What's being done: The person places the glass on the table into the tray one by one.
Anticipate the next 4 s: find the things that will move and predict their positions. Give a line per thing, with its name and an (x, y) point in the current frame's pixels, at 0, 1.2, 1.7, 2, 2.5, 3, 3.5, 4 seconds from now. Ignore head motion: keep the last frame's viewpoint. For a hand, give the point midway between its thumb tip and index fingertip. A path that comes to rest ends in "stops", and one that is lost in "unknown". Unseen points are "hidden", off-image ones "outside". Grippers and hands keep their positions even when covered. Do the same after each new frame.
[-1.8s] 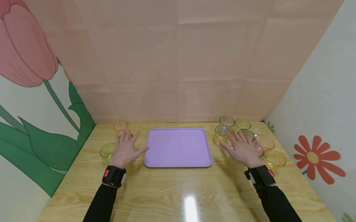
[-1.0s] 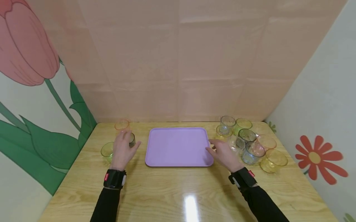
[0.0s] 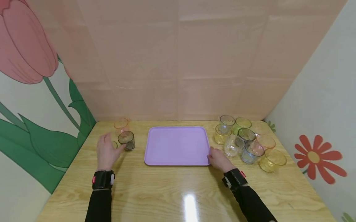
light green glass: (111, 149) (112, 150) (109, 142) (110, 139) (119, 135) (137, 133) (149, 132) (153, 131)
left hand: (127, 139) (121, 147) (118, 137) (117, 135) (129, 132) (147, 129) (161, 127) (165, 127)

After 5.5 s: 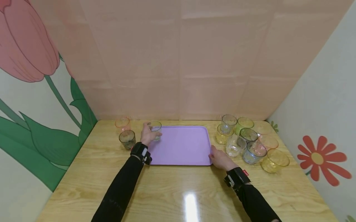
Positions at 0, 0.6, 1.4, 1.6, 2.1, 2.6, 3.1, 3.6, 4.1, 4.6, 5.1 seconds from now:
left hand: (165, 128) (165, 126) (164, 128) (164, 128) (163, 126) (162, 125) (161, 128) (158, 131) (146, 128) (135, 129) (135, 134)

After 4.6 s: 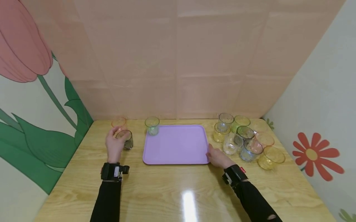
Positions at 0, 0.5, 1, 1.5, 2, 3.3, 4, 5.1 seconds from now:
dark gray glass: (125, 140) (125, 140) (125, 140) (125, 140) (125, 137) (142, 136) (147, 137) (151, 137)
left hand: (132, 129) (132, 133) (134, 136) (134, 136) (134, 133) (154, 132) (160, 134) (163, 136)

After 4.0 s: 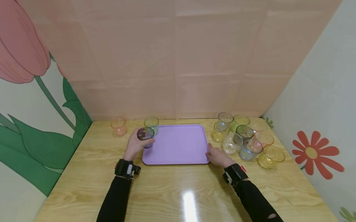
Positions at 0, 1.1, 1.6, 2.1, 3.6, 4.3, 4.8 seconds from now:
left hand: (159, 134) (162, 136) (161, 135) (159, 134) (127, 127) stops

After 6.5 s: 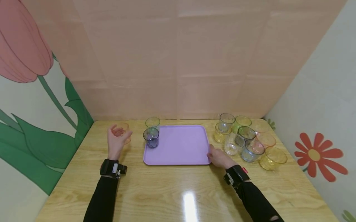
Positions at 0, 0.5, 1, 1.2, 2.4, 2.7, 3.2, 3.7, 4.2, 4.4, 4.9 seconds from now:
pink glass: (121, 134) (124, 136) (131, 138) (132, 139) (147, 151) (148, 152) stops
left hand: (132, 128) (136, 130) (144, 133) (145, 134) (159, 151) (160, 152) (159, 153) (150, 152) (152, 148) stops
right hand: (218, 151) (217, 151) (217, 150) (218, 150) (218, 152) (218, 152) (218, 152) (218, 150) (217, 151) (218, 151) (219, 143)

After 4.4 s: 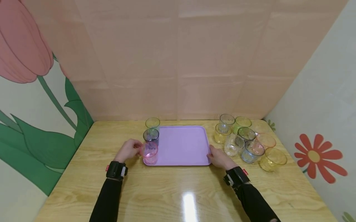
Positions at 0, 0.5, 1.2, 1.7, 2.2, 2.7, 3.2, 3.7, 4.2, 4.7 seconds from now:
yellow glass: (273, 160) (273, 160) (273, 160) (273, 160) (273, 160) (273, 160) (274, 160) (276, 159) (281, 150) (281, 143)
right hand: (217, 151) (219, 144) (236, 133) (256, 133) (278, 136) (285, 145) (282, 152) (286, 152) (294, 145) (293, 138)

